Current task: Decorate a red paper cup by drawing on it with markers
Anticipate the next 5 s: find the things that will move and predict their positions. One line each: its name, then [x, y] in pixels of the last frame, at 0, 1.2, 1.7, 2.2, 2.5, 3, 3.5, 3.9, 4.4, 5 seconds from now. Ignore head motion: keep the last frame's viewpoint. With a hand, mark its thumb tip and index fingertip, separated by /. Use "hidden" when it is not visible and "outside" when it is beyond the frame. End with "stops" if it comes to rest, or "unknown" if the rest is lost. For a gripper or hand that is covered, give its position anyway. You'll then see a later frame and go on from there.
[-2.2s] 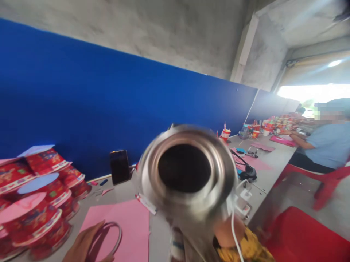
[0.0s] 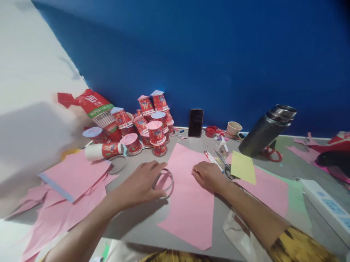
thin grey ring: [162, 183] [136, 175] stops
red patterned paper cup: hidden hidden hidden [165, 185] [183, 172] [185, 170] [195, 156] [188, 158] [193, 153] [187, 161]
right hand: [193, 172]/[194, 175] [192, 174]/[193, 173] [193, 174]/[193, 174] [194, 174]/[194, 175] [199, 172]/[194, 171] [196, 173]/[196, 172] [199, 163]/[201, 165] [196, 167]/[198, 166] [198, 161]/[203, 169] [197, 168]/[201, 168]

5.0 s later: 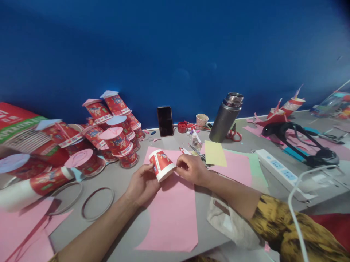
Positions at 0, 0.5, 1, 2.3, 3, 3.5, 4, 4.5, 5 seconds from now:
white marker with red tip: [187, 154] [187, 154] [187, 154] [182, 158] [181, 176] [182, 179] [181, 178] [180, 183] [182, 182]
right hand: [174, 168]/[178, 168] [174, 169]/[178, 173] [170, 182]/[168, 176] [180, 169]/[175, 160] [176, 177]/[170, 178] [175, 180]/[171, 183] [176, 179]/[170, 181] [175, 184]/[170, 188] [175, 184]/[170, 185]

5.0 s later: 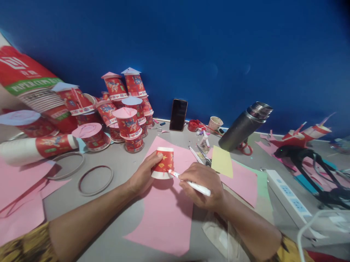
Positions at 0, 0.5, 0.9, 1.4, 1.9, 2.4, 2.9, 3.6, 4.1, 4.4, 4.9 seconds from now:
right hand: [181, 183]/[177, 184] [182, 182]/[179, 185] [181, 182]/[179, 184] [181, 186]/[177, 186] [184, 184]/[180, 189] [185, 180]/[183, 187] [184, 179]/[180, 183] [181, 183]/[179, 186] [182, 185]/[179, 192] [184, 181]/[181, 188] [184, 180]/[182, 185]

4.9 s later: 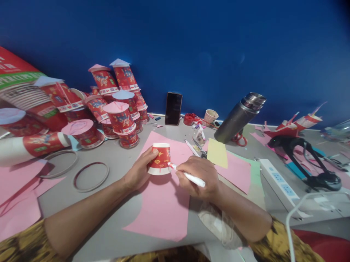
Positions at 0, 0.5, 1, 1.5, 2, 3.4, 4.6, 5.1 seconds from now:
white marker with red tip: [186, 175] [185, 178] [187, 174] [186, 176] [187, 175] [187, 173] [193, 162] [189, 171]
right hand: [178, 171]/[176, 177] [178, 174]/[176, 182] [180, 170]/[178, 178] [178, 172]/[178, 183] [179, 173]/[177, 181] [178, 170]/[176, 177] [185, 162]/[182, 164] [180, 171]/[177, 174]

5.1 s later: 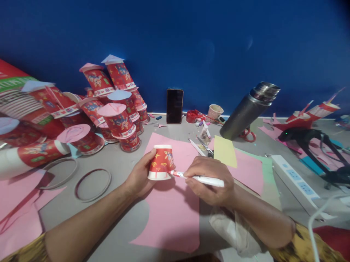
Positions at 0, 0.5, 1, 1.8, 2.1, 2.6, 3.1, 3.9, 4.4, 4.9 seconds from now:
red patterned paper cup: [161, 162] [163, 164] [165, 165] [166, 166] [166, 166] [163, 165] [163, 164] [163, 164] [159, 158] [156, 157]
white marker with red tip: [197, 178] [196, 176] [196, 184] [195, 190] [198, 188] [202, 185] [201, 185] [198, 179] [206, 141] [200, 134]
left hand: [159, 146]/[168, 153] [163, 150]/[170, 155] [164, 151]/[170, 156] [166, 153]/[170, 157] [166, 153]/[171, 156] [162, 150]/[170, 156] [161, 149]/[170, 154] [162, 149]/[169, 156] [154, 144]/[167, 148] [151, 144]/[163, 145]
right hand: [187, 178]/[185, 182] [185, 176]/[182, 179] [185, 182]/[180, 187] [180, 189]/[180, 195] [183, 183]/[181, 188] [187, 179]/[185, 185] [187, 178]/[186, 186] [187, 173]/[187, 179] [198, 142]/[195, 141] [197, 139]/[195, 137]

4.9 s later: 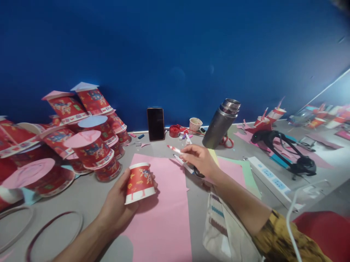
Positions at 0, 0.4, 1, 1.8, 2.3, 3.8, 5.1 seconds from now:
red patterned paper cup: [139, 183] [141, 181] [145, 181] [144, 180] [144, 183] [148, 188] [149, 187]
white marker with red tip: [180, 153] [175, 163] [171, 178] stops
white marker with blue end: [183, 163] [182, 162] [182, 161] [177, 171] [170, 204] [171, 209] [173, 207]
left hand: [133, 169]/[147, 167] [137, 172]/[148, 169] [141, 172]/[148, 169] [138, 169]/[150, 170] [142, 170]/[150, 172] [149, 178]/[154, 169] [146, 177]/[154, 168]
right hand: [180, 156]/[179, 154] [180, 166]/[174, 161] [182, 166]/[185, 164] [178, 171]/[177, 169] [170, 200]/[167, 201] [167, 208]/[165, 210] [165, 209]/[163, 209]

